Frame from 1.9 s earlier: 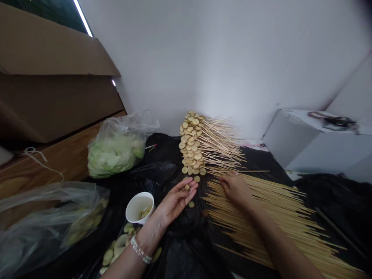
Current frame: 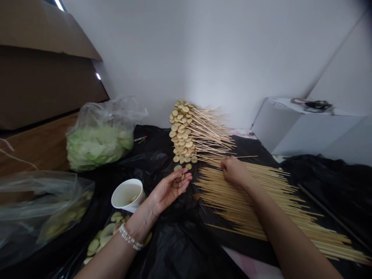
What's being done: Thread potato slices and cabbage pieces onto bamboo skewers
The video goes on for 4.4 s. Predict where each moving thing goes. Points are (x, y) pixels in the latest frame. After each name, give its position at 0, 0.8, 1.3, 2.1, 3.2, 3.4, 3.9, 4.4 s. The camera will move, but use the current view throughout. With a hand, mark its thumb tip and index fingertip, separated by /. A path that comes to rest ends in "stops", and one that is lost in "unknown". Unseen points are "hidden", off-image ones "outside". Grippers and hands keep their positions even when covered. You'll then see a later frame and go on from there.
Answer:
bamboo skewer: hidden hidden (220, 170) (210, 165) (204, 160) (203, 159) (192, 159) (203, 158)
handful of potato slices: (177, 182) (170, 179) (174, 185) (179, 187) (177, 184) stops
left hand: (181, 173)/(187, 170) (174, 170)/(176, 166) (182, 176)/(183, 172) (182, 177)/(188, 176) (178, 175)/(186, 177) stops
right hand: (227, 168)/(223, 171) (205, 170)/(204, 170) (209, 173)/(202, 169) (191, 164)/(193, 167) (183, 161)/(186, 165) (178, 160)/(184, 166) (178, 161)/(178, 161) (185, 158)/(187, 159)

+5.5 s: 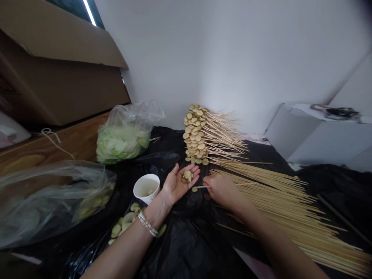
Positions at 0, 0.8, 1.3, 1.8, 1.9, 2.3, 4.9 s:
bamboo skewer: (224, 185) (221, 190) stops
handful of potato slices: (187, 176) (184, 175) (145, 185) (92, 199) (90, 205) hidden hidden
clear plastic bag of potato slices: (58, 200) (58, 200) (58, 200) (58, 200) (58, 200) (58, 200) (71, 206)
left hand: (179, 165)/(193, 164) (192, 169)/(196, 163) (154, 146)/(155, 132) (105, 187)/(109, 171) (97, 197)/(100, 182) (102, 198)/(105, 190) (118, 194)/(120, 191)
right hand: (205, 184)/(207, 188) (201, 192)/(200, 191) (203, 192)/(200, 192) (204, 192)/(199, 190) (204, 192)/(199, 190) (205, 192)/(200, 191) (201, 191)/(199, 190)

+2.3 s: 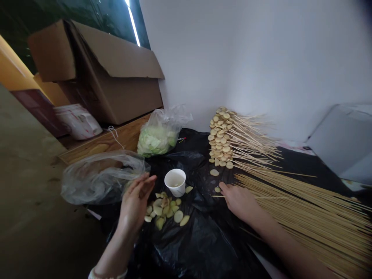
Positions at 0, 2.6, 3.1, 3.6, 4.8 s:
bamboo skewer: (249, 197) (247, 195) (248, 196) (247, 197) (258, 186)
clear plastic bag of potato slices: (103, 177) (123, 182) (124, 180) (125, 178) (123, 181)
left hand: (145, 179)/(147, 173) (152, 180)/(153, 178) unknown
right hand: (229, 192)/(223, 190) (225, 190)/(222, 189) (224, 190)/(222, 188) (225, 190)/(223, 189) (232, 177)/(233, 180)

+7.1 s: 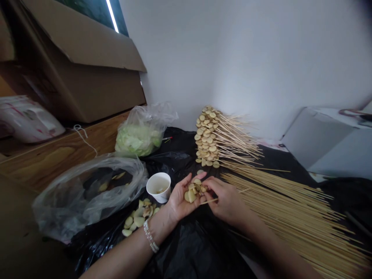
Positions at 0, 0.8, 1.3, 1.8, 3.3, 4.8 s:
bamboo skewer: (224, 196) (239, 189) (239, 189) (241, 199) (246, 209) (244, 212)
left hand: (193, 175)/(205, 173) (199, 180)/(199, 179) (197, 180)/(198, 174) (196, 180)/(197, 174) (199, 179)/(200, 176) (205, 181)/(204, 183)
right hand: (208, 193)/(203, 190) (208, 184)/(213, 173) (220, 185)/(214, 181) (217, 189)/(213, 188) (215, 190)/(211, 191) (208, 188)/(208, 191)

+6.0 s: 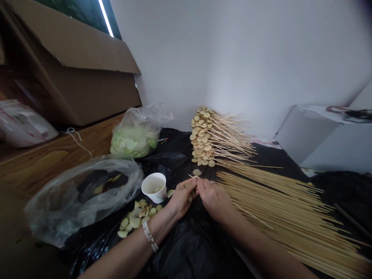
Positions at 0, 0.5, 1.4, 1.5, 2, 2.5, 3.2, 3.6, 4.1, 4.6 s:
bamboo skewer: (230, 201) (222, 194) (221, 184) (221, 184) (215, 192) (220, 186) (232, 179) (238, 186) stops
round potato slice: (196, 178) (197, 179) (204, 170) (206, 168) (196, 182) (204, 172) (215, 172) (218, 181) stops
small potato slice: hidden hidden hidden hidden hidden (199, 180) (196, 177) (193, 176) stops
left hand: (199, 179)/(200, 181) (198, 178)/(199, 182) (193, 174)/(198, 174) (189, 172)/(201, 173) (191, 176)/(204, 174) (193, 177)/(197, 176) (194, 180)/(193, 175) stops
right hand: (202, 186)/(199, 185) (206, 188)/(203, 188) (210, 176)/(208, 182) (211, 175)/(209, 179) (198, 190)/(201, 192) (205, 180)/(206, 186) (220, 176)/(223, 185) (225, 183)/(231, 194) stops

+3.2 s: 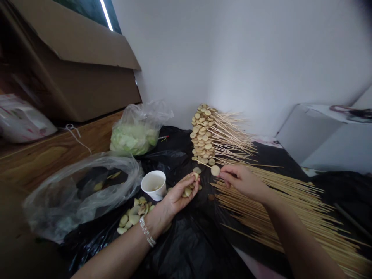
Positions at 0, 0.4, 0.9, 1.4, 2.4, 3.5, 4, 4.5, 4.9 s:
bamboo skewer: (232, 178) (238, 186) (237, 186) (237, 186) (233, 184) (230, 188) (230, 188) (229, 187) (227, 190)
round potato slice: (215, 170) (218, 180) (217, 180) (216, 181) (213, 179) (210, 179) (207, 179) (206, 179) (204, 179)
small potato slice: (196, 176) (193, 174) (194, 174) (193, 175) (192, 173) stops
right hand: (220, 175)/(223, 184) (225, 182)/(231, 193) (224, 182)/(230, 193) (225, 183)/(230, 194) (221, 180)/(222, 187) (216, 181)/(215, 187) (216, 182)/(213, 186) (214, 181)/(213, 186) (211, 184)/(211, 192)

